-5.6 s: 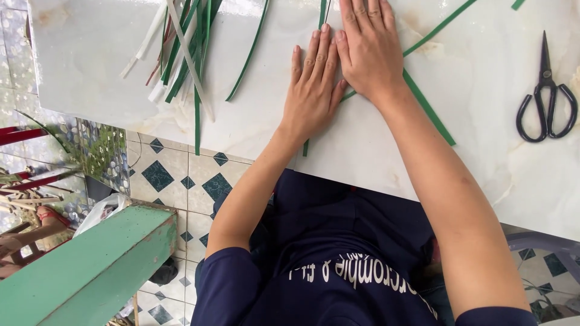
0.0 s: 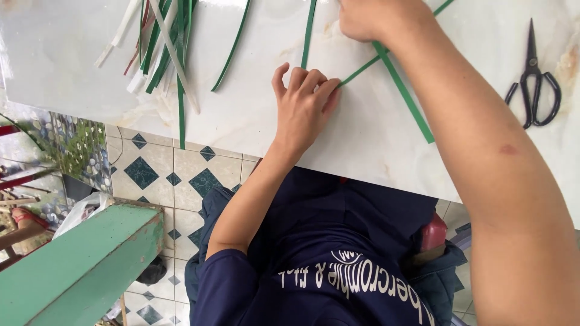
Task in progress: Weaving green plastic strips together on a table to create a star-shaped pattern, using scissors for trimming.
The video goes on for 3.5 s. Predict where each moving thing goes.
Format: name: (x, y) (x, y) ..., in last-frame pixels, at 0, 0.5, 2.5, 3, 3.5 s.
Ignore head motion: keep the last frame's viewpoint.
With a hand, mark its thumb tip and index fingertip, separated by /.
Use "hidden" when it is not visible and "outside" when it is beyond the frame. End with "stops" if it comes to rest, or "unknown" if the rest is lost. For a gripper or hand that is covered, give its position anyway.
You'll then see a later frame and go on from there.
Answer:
thin green plastic strip: (381, 56) (386, 56) (363, 69) stops
dark green plastic strip: (307, 41) (308, 39) (302, 62) stops
left hand: (333, 83)/(333, 86) (329, 83)/(336, 88) (279, 116)/(278, 108) (299, 124)/(299, 107) (297, 121)/(286, 97)

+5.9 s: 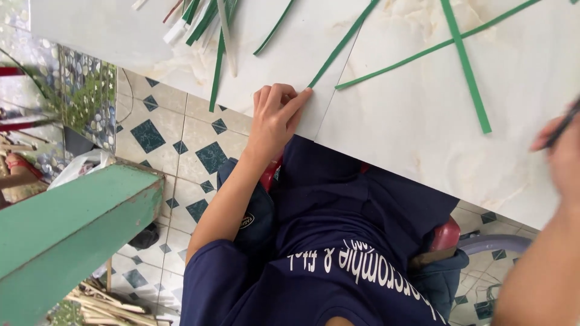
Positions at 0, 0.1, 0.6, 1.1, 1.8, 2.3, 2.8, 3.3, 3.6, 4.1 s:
black scissors: (564, 125) (457, 128) (334, 123) (331, 128) (332, 130) (355, 135) (431, 154) (467, 160) (510, 169) outside
dark green plastic strip: (345, 39) (345, 39) (344, 39) (348, 42) (358, 42) (339, 33) (557, 93) outside outside outside
left hand: (299, 100)/(310, 89) (298, 100)/(309, 90) (296, 101)/(306, 91) (297, 99)/(301, 93) (290, 104)/(289, 100) (305, 96)/(309, 104) (414, 109)/(410, 125) (453, 113)/(442, 132) (503, 120)/(485, 141) (552, 104)/(537, 108)
right hand: (544, 123)/(539, 114) (465, 138)/(459, 141) (344, 133)/(343, 141) (344, 138)/(340, 143) (344, 138)/(343, 144) (354, 148)/(356, 148) (408, 164)/(406, 162) (442, 165)/(428, 166) (477, 173)/(458, 172) (524, 143)/(514, 166)

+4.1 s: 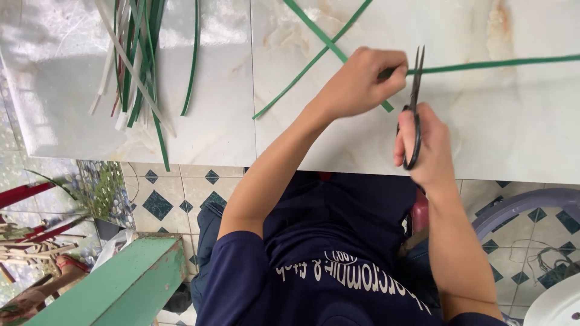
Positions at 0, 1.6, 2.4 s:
black scissors: (413, 109) (484, 110) (483, 59)
dark green plastic strip: (497, 63) hidden (323, 14)
right hand: (401, 113)/(406, 135) (473, 127)/(478, 118) (479, 84)/(494, 63)

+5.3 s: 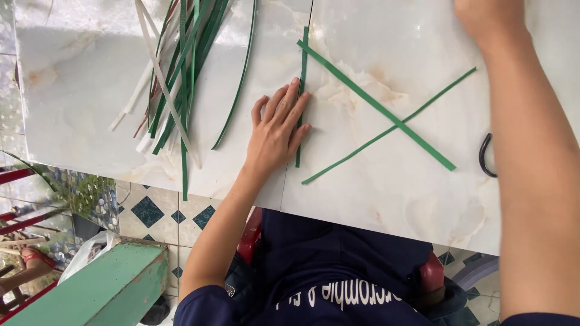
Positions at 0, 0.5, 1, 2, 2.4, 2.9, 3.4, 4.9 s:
wide green plastic strip: (376, 105) (376, 105) (376, 105) (385, 93) (386, 100) stops
left hand: (310, 126)/(308, 93) (308, 126)/(304, 95) (300, 118)/(304, 98) (300, 118)/(306, 102) (297, 118)/(304, 101) (299, 118)/(306, 102) (299, 118)/(306, 103) (331, 153)/(310, 104)

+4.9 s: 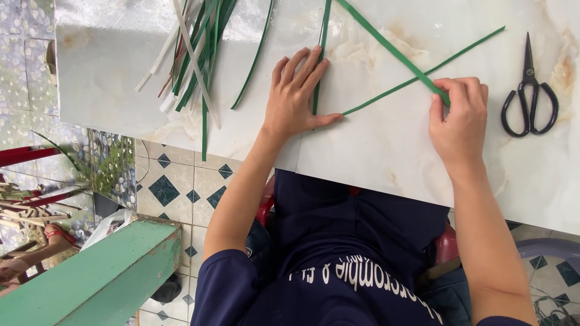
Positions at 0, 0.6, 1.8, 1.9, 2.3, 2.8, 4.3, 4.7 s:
black scissors: (528, 88) (528, 88) (528, 88) (528, 88) (530, 90) (541, 97) stops
wide green plastic strip: (402, 58) (379, 67) (390, 72) stops
left hand: (346, 113)/(327, 61) (346, 113)/(327, 62) (327, 88)/(321, 54) (323, 86)/(320, 53) (304, 76)/(309, 50) (318, 115)/(319, 90) (324, 113)/(326, 86) (326, 114)/(326, 86)
right hand: (440, 96)/(437, 84) (417, 120)/(418, 109) (497, 110)/(494, 106) (531, 110)/(532, 103) (497, 124)/(524, 105) (490, 114)/(495, 98) (405, 102)/(427, 60) (394, 79)/(396, 54)

